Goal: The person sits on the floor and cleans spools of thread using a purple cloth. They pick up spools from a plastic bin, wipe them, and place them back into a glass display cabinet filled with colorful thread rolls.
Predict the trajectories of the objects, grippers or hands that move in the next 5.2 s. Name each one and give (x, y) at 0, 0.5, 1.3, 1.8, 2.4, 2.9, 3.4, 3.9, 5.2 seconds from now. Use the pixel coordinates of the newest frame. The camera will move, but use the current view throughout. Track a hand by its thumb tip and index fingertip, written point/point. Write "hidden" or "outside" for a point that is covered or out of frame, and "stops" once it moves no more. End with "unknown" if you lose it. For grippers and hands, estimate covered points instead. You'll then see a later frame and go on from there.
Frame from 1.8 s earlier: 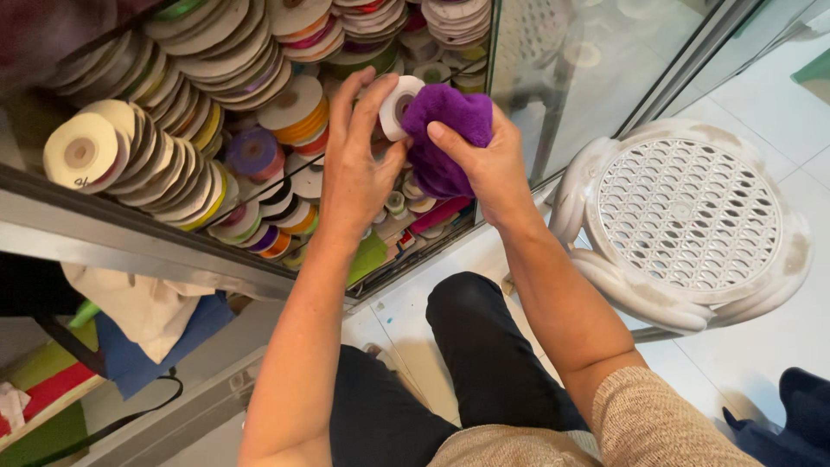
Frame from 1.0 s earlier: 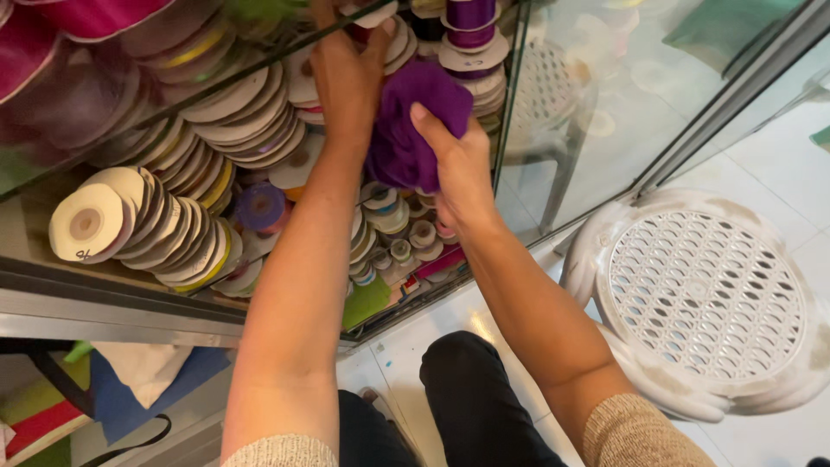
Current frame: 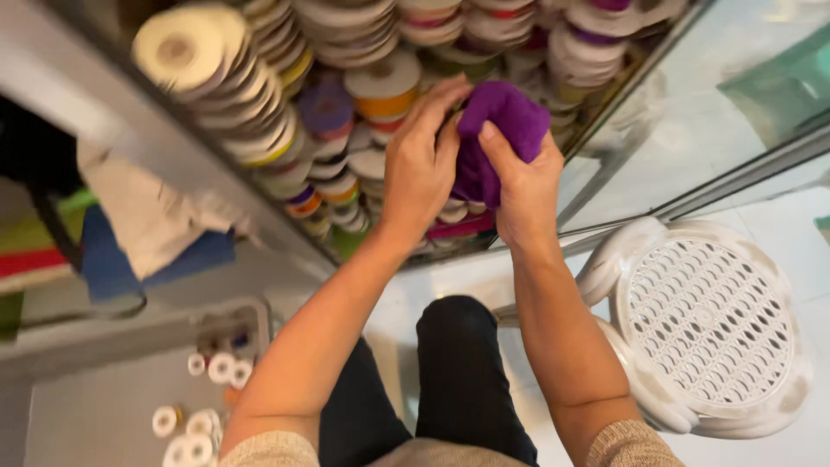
purple cloth: (497, 136) (261, 304) (214, 328) (210, 333) (207, 332) (209, 329) (244, 319) (320, 299) (351, 279)
white spool of magenta ribbon: hidden (240, 372) (240, 372) (247, 371) (219, 376) (161, 364) (232, 308) (295, 283) (332, 269)
left hand: (452, 120)/(466, 83) (155, 348)/(147, 336) (236, 389)/(237, 388) (248, 372)/(239, 377) (229, 380)/(223, 384) (157, 375)/(152, 366) (237, 328)/(221, 307) (300, 307)/(287, 281) (335, 292)/(323, 264)
right hand: (485, 128)/(500, 108) (247, 297)/(260, 275) (206, 322)/(218, 313) (204, 328)/(211, 318) (196, 330)/(207, 314) (196, 331)/(211, 309) (250, 330)/(231, 301) (321, 303)/(322, 287) (359, 279)/(364, 271)

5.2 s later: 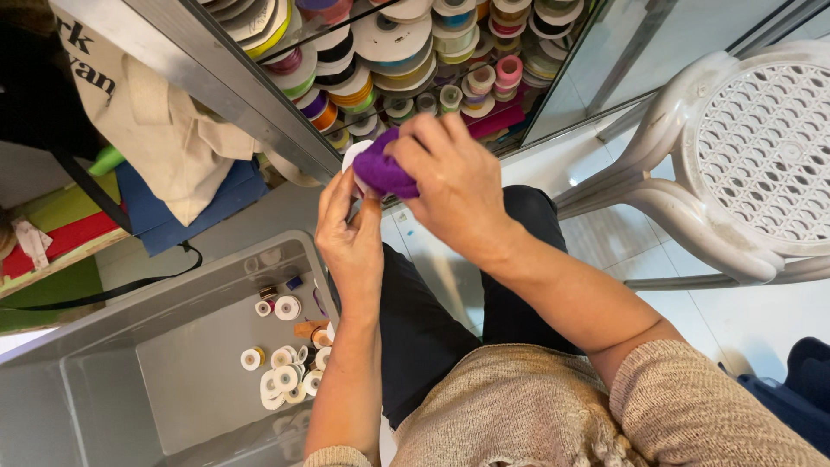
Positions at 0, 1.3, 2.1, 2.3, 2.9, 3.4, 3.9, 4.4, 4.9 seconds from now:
purple cloth: (385, 169) (399, 150) (396, 156) (386, 153) (388, 170) (376, 159) (394, 163) (391, 154) (459, 86)
white spool of magenta ribbon: (363, 166) (370, 171) (363, 172) (368, 173) (357, 169) (363, 174) (358, 165) (365, 140) (399, 95)
left hand: (371, 192)/(352, 163) (366, 194)/(351, 169) (359, 194)/(342, 170) (367, 193)/(351, 170) (355, 193)/(338, 169) (366, 188)/(350, 164) (355, 188)/(337, 164) (364, 165)/(348, 138) (394, 117)/(368, 76)
right hand: (393, 169)/(397, 155) (411, 152)/(411, 139) (410, 160)/(409, 147) (397, 155)/(398, 143) (400, 174)/(402, 159) (387, 160)/(389, 148) (406, 167)/(408, 153) (403, 156)/(406, 144) (440, 96)/(463, 70)

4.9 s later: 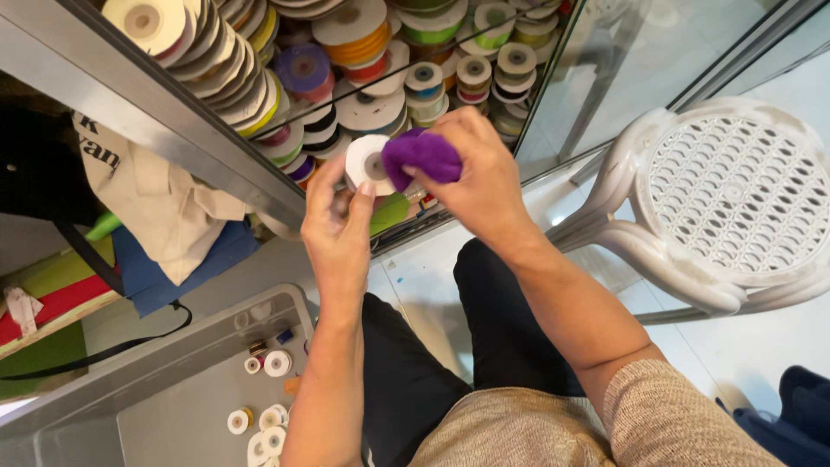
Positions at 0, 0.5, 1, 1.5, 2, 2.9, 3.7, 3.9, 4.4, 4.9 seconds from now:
purple cloth: (421, 157) (500, 34) outside outside outside (255, 324) (250, 343) stops
white spool of magenta ribbon: (372, 165) (417, 26) outside outside outside hidden hidden hidden hidden hidden
white spool of olive green ribbon: (310, 411) (310, 411) (310, 411) (310, 411) (310, 411) (310, 411) (310, 411) (310, 411) (306, 396) (248, 392)
left hand: (368, 184)/(343, 151) (425, 65)/(404, 13) outside outside outside unknown
right hand: (406, 165)/(424, 145) (502, 7)/outside outside outside outside (235, 316)/(241, 295) (235, 343)/(241, 328) (241, 343)/(248, 331) (237, 345)/(245, 331) (235, 345)/(236, 324)

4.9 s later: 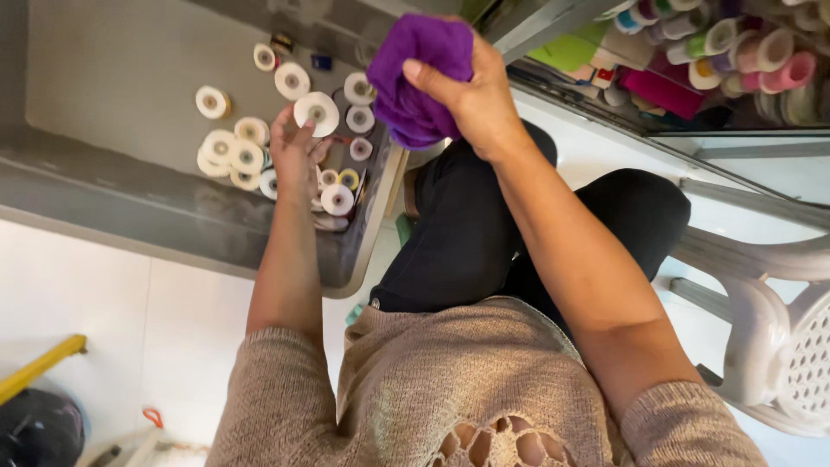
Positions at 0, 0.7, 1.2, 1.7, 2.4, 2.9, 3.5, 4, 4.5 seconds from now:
purple cloth: (418, 78) (812, 112) (757, 75) (730, 96) (715, 100) (765, 67) (746, 99) (731, 75) (737, 104)
white spool of olive green ribbon: (315, 114) (681, 69) (671, 75) (671, 62) (670, 62) (669, 77) (680, 75) (649, 79) (675, 76)
left hand: (310, 120)/(294, 112) (678, 95)/(684, 32) (672, 118)/(693, 41) (660, 106)/(699, 29) (646, 107)/(696, 29) (664, 115)/(693, 39) (672, 117)/(707, 44) (649, 116)/(674, 63) (669, 119)/(705, 45)
right hand: (408, 70)/(420, 37) (779, 107)/outside (745, 82)/(788, 50) (733, 91)/(759, 81) (722, 101)/(747, 86) (778, 80)/(796, 64) (754, 98)/(776, 93) (750, 83)/(769, 66) (738, 101)/(766, 97)

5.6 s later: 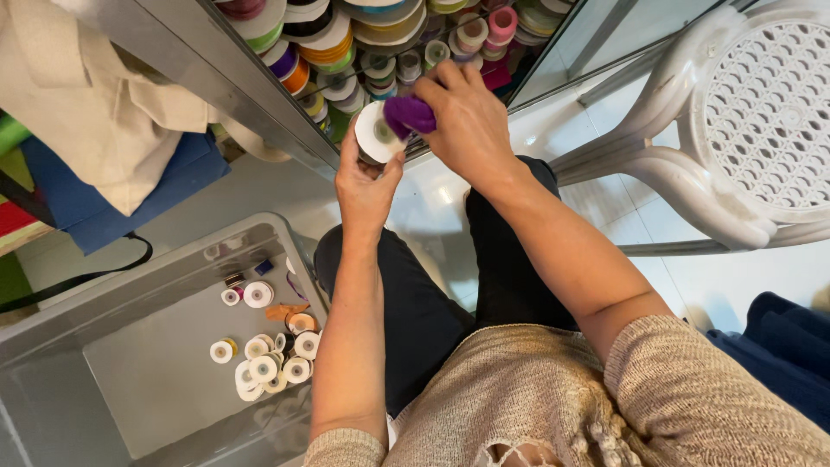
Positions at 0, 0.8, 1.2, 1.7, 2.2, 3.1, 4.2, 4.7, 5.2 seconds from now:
purple cloth: (409, 114) (397, 136) (389, 98) (384, 134) (389, 103) (507, 40) outside outside outside
white spool of olive green ribbon: (381, 131) (377, 132) (380, 133) (369, 129) (377, 132) (445, 41) outside outside outside
left hand: (400, 155)/(365, 113) (395, 157)/(360, 112) (400, 154)/(363, 114) (391, 156)/(354, 112) (394, 152)/(358, 114) (472, 80)/(416, 1) outside outside outside
right hand: (416, 114)/(419, 99) (405, 134)/(401, 117) (417, 100)/(405, 82) (398, 131)/(390, 116) (413, 103)/(402, 85) (482, 19)/outside outside outside outside

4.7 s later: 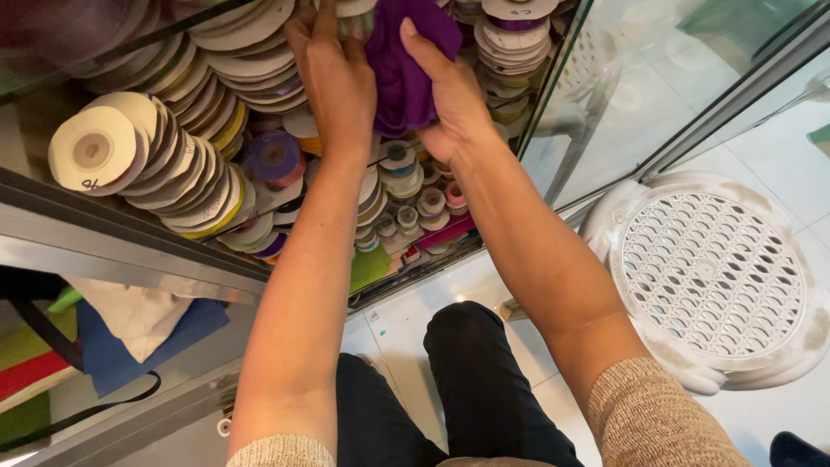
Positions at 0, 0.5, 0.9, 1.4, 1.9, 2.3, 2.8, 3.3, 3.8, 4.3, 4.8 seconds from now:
purple cloth: (409, 65) (405, 63) (401, 72) (373, 173) (239, 398) (208, 430) (217, 415) (216, 423) (216, 418) (204, 398) (290, 341)
white spool of pale ribbon: outside outside outside outside outside outside outside outside outside outside (261, 347)
left hand: (351, 33)/outside (354, 41)/outside (354, 33)/(355, 1) (319, 144)/(331, 112) (178, 442)/(178, 440) outside outside outside outside outside (275, 348)/(234, 336)
right hand: (402, 28)/(393, 27) (397, 26)/(388, 30) (396, 39)/(387, 37) (356, 164)/(352, 146) (215, 388)/(224, 366) (194, 427)/(199, 404) (206, 424)/(206, 401) (210, 435)/(209, 411) (209, 431)/(208, 404) (199, 414)/(206, 380) (288, 356)/(276, 325)

